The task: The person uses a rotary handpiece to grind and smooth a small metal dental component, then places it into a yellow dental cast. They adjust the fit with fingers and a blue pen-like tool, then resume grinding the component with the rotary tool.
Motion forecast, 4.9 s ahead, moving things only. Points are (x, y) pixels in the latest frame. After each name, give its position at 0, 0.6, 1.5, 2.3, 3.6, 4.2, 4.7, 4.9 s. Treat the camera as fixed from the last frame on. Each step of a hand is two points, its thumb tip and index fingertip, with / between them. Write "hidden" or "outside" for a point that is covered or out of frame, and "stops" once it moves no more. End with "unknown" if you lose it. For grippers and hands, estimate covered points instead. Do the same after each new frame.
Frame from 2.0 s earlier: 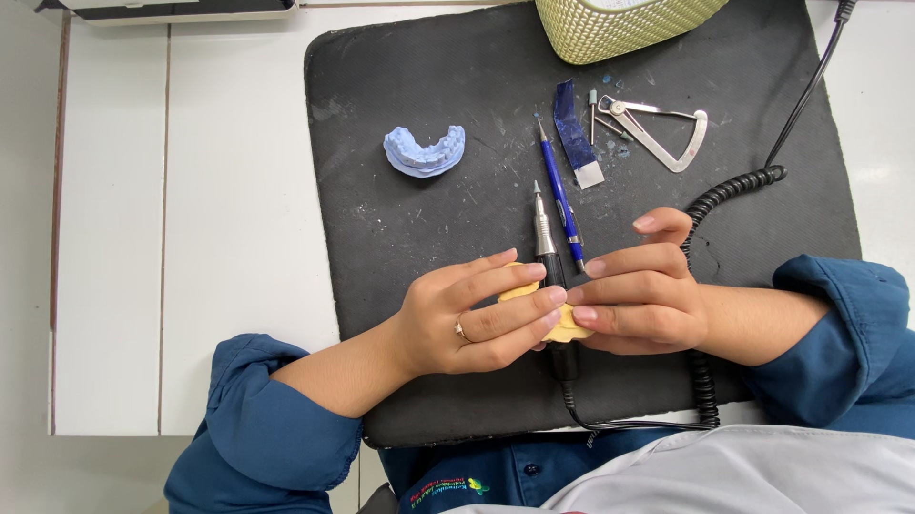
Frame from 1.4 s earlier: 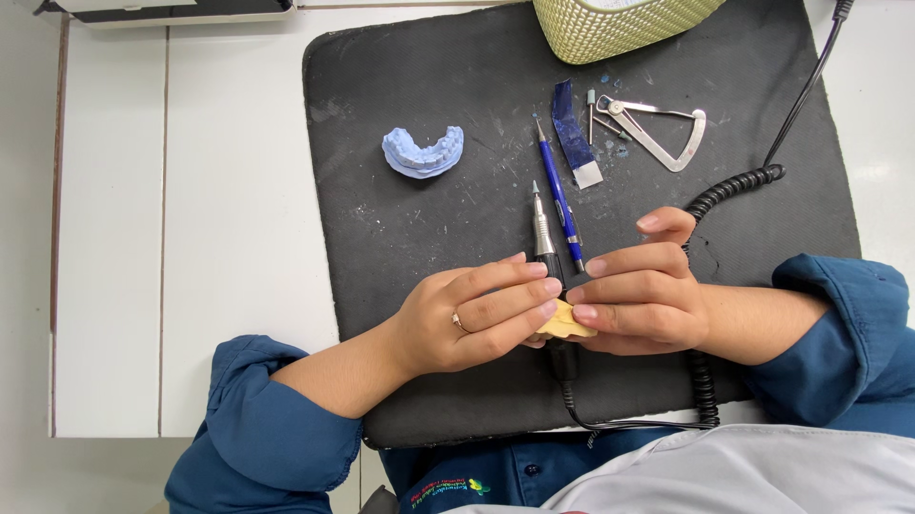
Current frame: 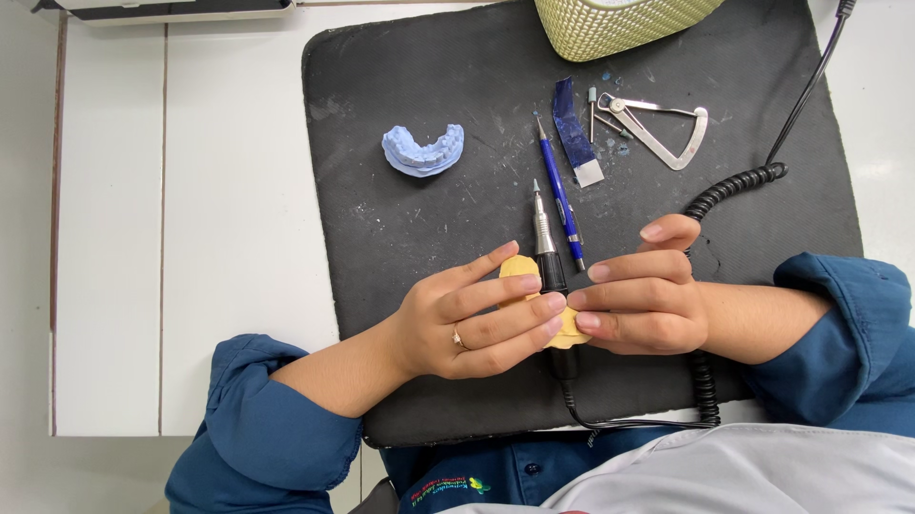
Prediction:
yellow dental cast: (549, 306) (550, 311) (546, 308) (546, 308) (550, 295) (526, 310) stops
small tooth-colored dental bridge: hidden hidden hidden hidden (540, 297) (532, 275) stops
left hand: (553, 333)/(561, 330) (554, 338)/(558, 319) (550, 329)/(558, 324) (551, 330)/(558, 324) (535, 309)/(534, 274) (513, 275)/(511, 294) stops
right hand: (566, 328)/(583, 319) (564, 328)/(583, 314) (560, 330)/(582, 315) (561, 330)/(583, 316) (559, 307)/(578, 268) (555, 289)/(565, 267) (554, 284)/(563, 265) (555, 277)/(561, 265)

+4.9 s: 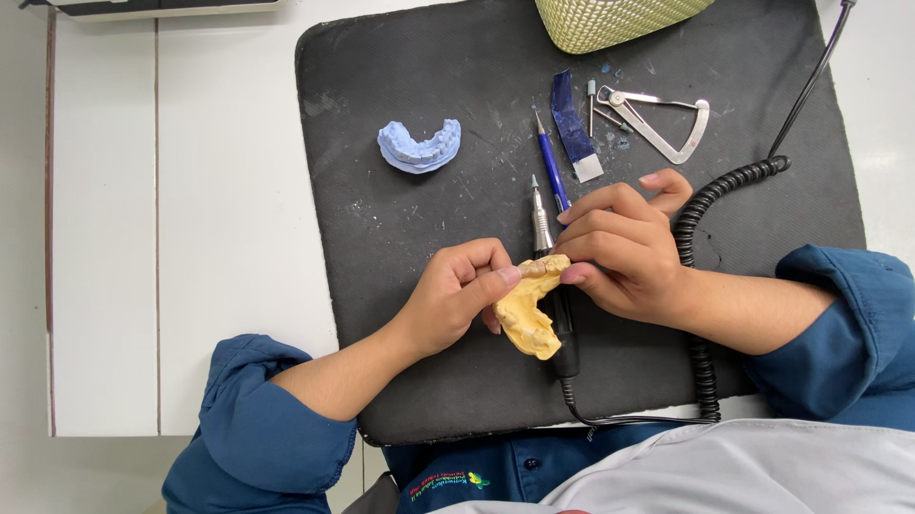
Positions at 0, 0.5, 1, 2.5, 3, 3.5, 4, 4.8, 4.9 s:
yellow dental cast: (526, 306) (523, 309) (513, 281) (545, 338) (559, 302) (556, 299) stops
small tooth-colored dental bridge: (530, 268) (530, 272) hidden hidden (546, 322) hidden hidden (525, 327) (527, 332)
left hand: (512, 272)/(510, 290) (507, 277)/(508, 288) (462, 284)/(497, 248) (510, 321)/(538, 295) (547, 323)/(547, 289) (550, 332)/(551, 296) (549, 321)/(549, 294) (548, 322)/(545, 300) (546, 324)/(549, 302)
right hand: (554, 271)/(561, 258) (564, 272)/(561, 255) (570, 253)/(563, 255) (578, 259)/(565, 251) (562, 329)/(582, 294) (563, 328)/(580, 300) (566, 327)/(586, 300) (545, 313)/(568, 282) (543, 313)/(568, 283)

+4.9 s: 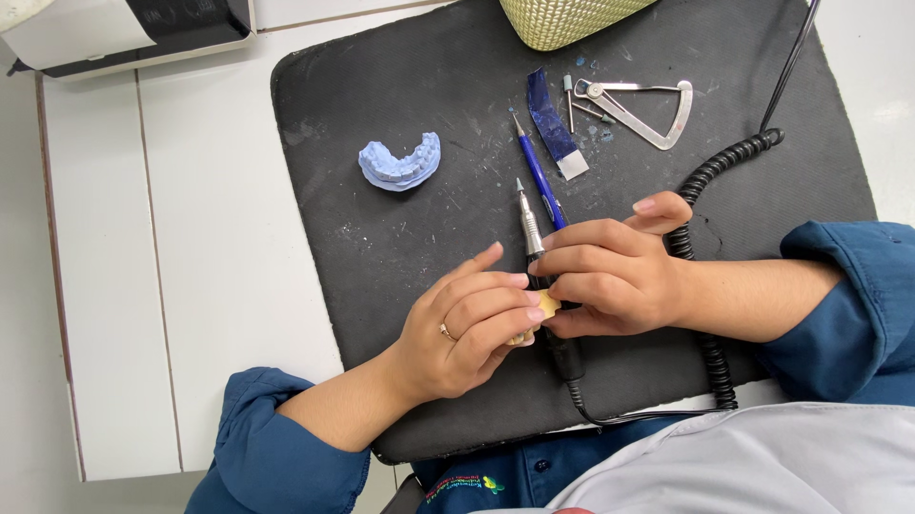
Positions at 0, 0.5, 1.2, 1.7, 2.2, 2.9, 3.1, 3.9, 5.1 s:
yellow dental cast: (540, 308) (532, 321) (532, 325) (525, 306) (507, 279) (512, 281) (511, 277) (506, 268) (505, 271)
small tooth-colored dental bridge: (520, 340) (519, 342) (520, 344) (529, 315) (515, 264) (518, 258) (516, 254) (514, 251) hidden
left hand: (539, 330)/(534, 312) (540, 344)/(534, 296) (533, 348)/(532, 315) (523, 323)/(519, 279) (491, 265)/(520, 241) (497, 267)/(517, 254) (496, 266)/(513, 252) (496, 272)/(504, 240) (505, 276)/(511, 243)
right hand: (538, 317)/(558, 285) (551, 332)/(575, 301) (544, 342)/(564, 302) (539, 325)/(563, 288) (525, 264)/(527, 243) (526, 266)/(531, 240) (526, 258)/(530, 237) (527, 251)/(534, 233) (528, 266)/(522, 238)

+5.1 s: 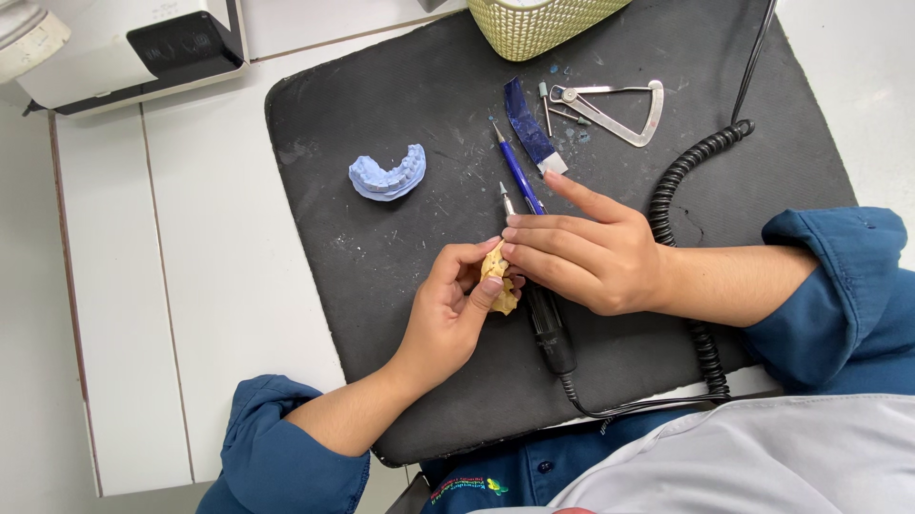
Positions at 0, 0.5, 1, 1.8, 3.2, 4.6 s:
yellow dental cast: (497, 277) (494, 266) (499, 269) (496, 268) (457, 234) (453, 228)
small tooth-colored dental bridge: hidden (503, 250) (507, 257) (506, 253) (517, 264) (465, 273)
left hand: (497, 282)/(502, 250) (489, 274)/(493, 240) (495, 285)/(494, 249) (493, 283)/(491, 247) (475, 254)/(468, 213) (477, 282)/(466, 257)
right hand: (517, 271)/(508, 244) (516, 260)/(513, 235) (532, 256)/(518, 232) (516, 255)/(516, 227) (526, 270)/(512, 258) (540, 253)/(527, 263)

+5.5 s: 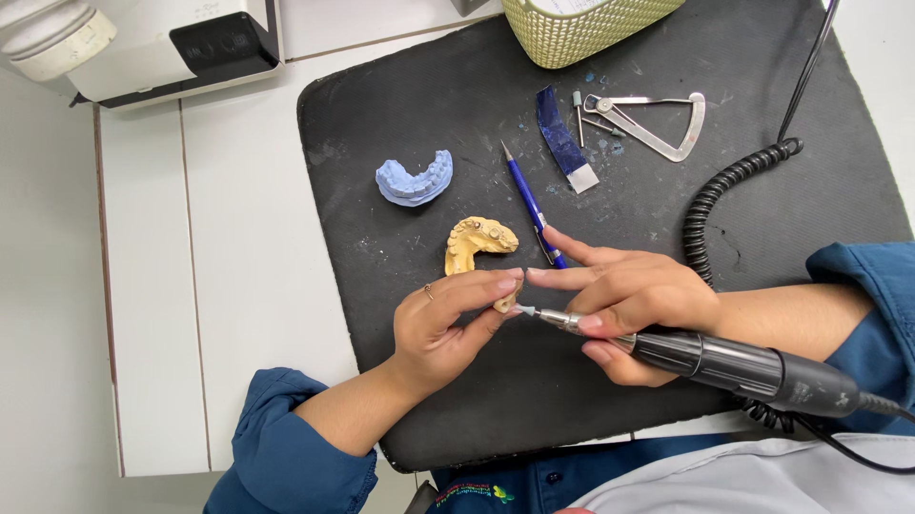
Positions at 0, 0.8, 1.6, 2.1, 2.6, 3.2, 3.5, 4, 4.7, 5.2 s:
black and silver rotary handpiece: (701, 357) (689, 372) (683, 369) (684, 365) (686, 363) stops
right hand: (586, 338)/(590, 322) (573, 340)/(577, 329) (570, 336)/(570, 325) (571, 334)/(574, 324) (574, 334)/(576, 323) (576, 336)/(577, 322) (575, 337)/(578, 321) stops

